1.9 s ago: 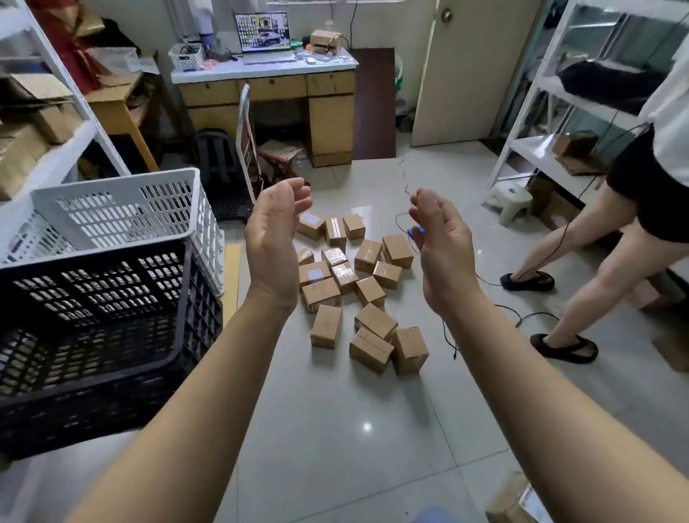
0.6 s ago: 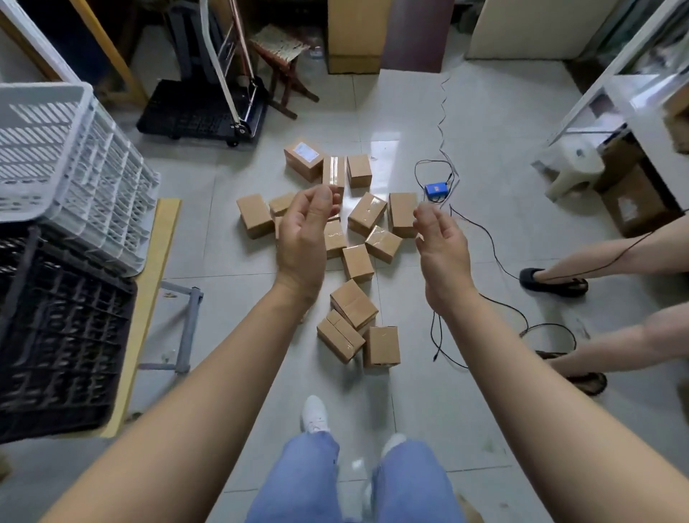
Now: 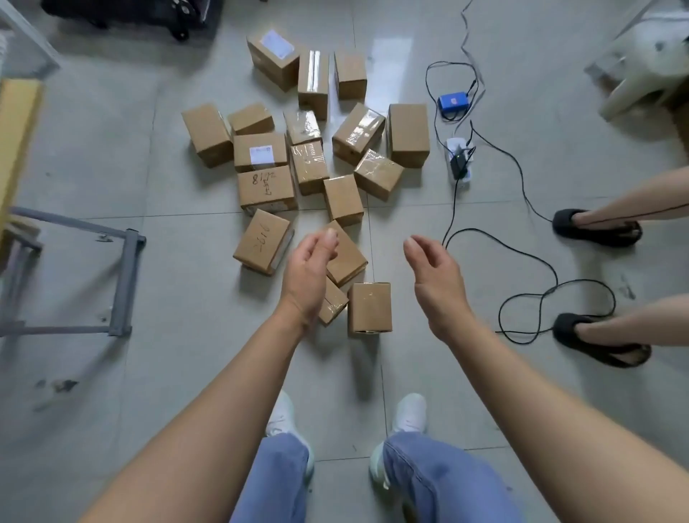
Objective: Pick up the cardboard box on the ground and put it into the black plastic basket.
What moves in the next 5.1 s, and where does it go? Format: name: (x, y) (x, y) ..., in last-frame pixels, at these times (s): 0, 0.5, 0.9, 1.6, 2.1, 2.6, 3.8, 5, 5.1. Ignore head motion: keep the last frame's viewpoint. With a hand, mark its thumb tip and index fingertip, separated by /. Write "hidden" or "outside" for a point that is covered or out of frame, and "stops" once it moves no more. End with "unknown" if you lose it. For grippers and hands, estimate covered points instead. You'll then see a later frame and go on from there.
cardboard box marked 2612: (370, 308) (370, 308) (380, 300) (393, 298) (392, 251) (352, 94) hidden outside outside
left hand: (332, 229)/(345, 234) (336, 289)/(343, 287) (354, 294)/(357, 288) (374, 288)/(361, 289) (356, 229)/(363, 237) (194, 41)/(240, 73) unknown
right hand: (405, 241)/(406, 234) (368, 292)/(375, 285) (369, 293)/(403, 277) (416, 290)/(417, 291) (432, 240)/(425, 243) outside/(430, 46) unknown

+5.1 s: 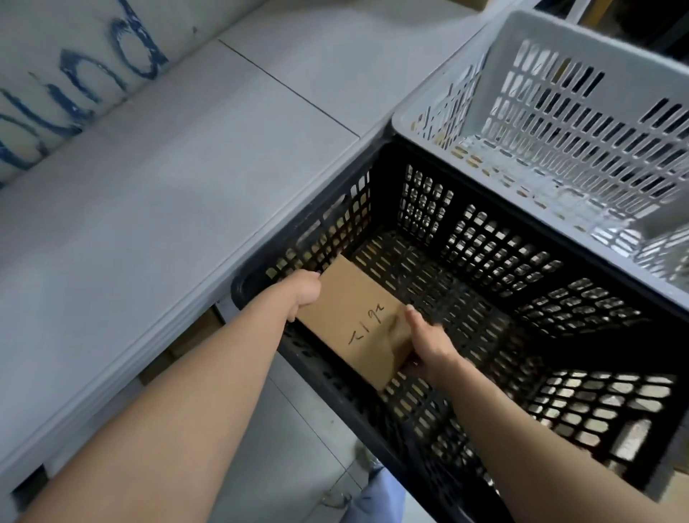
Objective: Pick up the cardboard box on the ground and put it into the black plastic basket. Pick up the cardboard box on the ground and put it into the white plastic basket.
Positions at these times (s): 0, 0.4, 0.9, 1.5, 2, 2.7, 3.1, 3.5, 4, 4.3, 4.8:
cardboard box marked 2612: (354, 320) (348, 318) (341, 306) stops
left hand: (311, 285)/(318, 271) (310, 284)/(312, 266) (383, 226)/(381, 212) unknown
right hand: (405, 304)/(417, 326) (396, 303)/(399, 324) (447, 241)/(450, 245) unknown

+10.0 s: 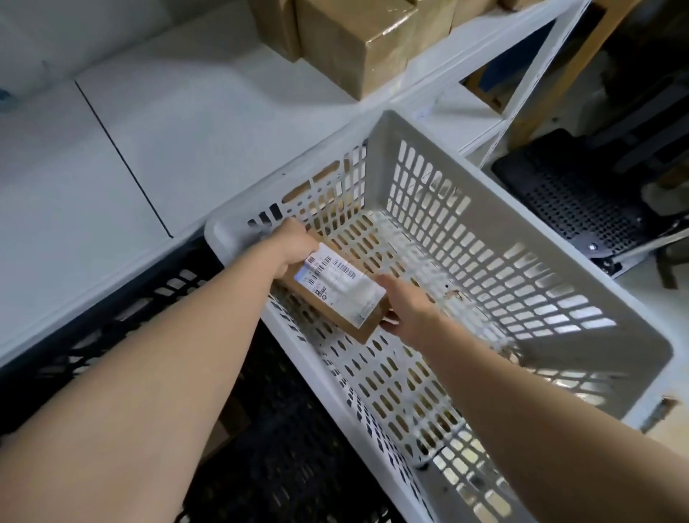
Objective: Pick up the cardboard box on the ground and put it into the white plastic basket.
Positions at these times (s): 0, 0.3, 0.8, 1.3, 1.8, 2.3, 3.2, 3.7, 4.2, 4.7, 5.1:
creased cardboard box with white label: (336, 285) (349, 271) (321, 282) stops
left hand: (314, 247)/(311, 245) (313, 251)/(299, 244) (297, 249)/(284, 240) (347, 194)/(348, 200) outside unknown
right hand: (373, 280)/(374, 292) (373, 279)/(375, 288) (351, 293)/(350, 307) (403, 235)/(397, 240) outside unknown

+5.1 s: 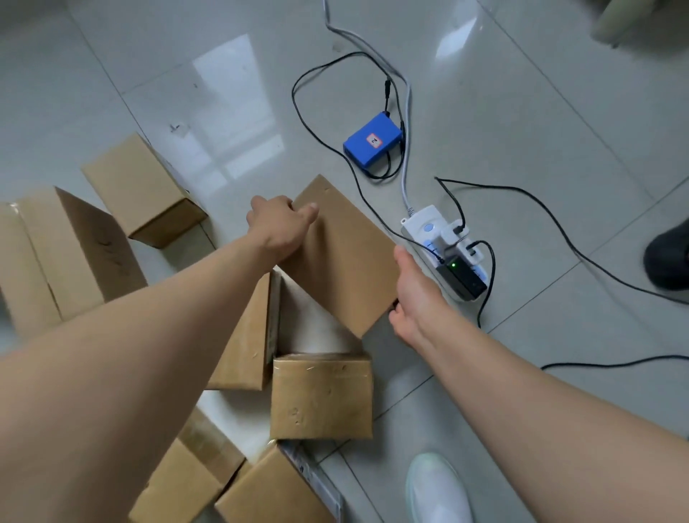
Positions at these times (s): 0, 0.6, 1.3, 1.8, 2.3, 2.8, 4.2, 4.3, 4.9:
cardboard box with large white and yellow label: (339, 256) (210, 88) hidden hidden hidden hidden hidden hidden hidden

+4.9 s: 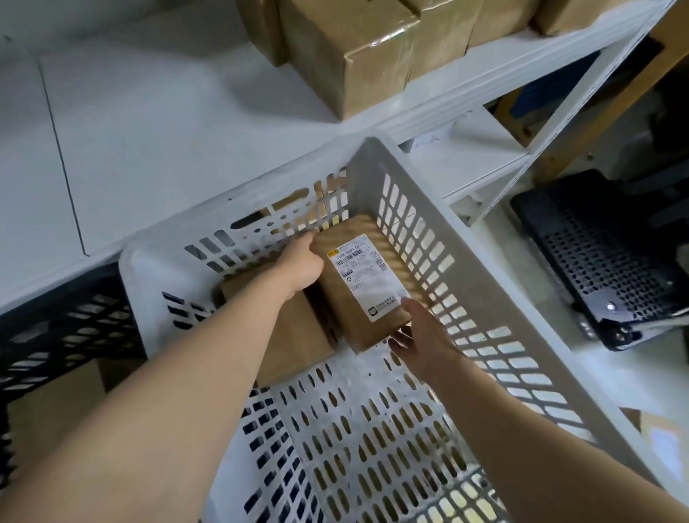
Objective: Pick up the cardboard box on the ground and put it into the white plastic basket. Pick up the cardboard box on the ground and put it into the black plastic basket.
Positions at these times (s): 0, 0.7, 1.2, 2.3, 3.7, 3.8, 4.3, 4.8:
left hand: (314, 262)/(316, 226) (305, 230)/(309, 205) unknown
right hand: (395, 304)/(388, 307) (397, 279)/(392, 288) unknown

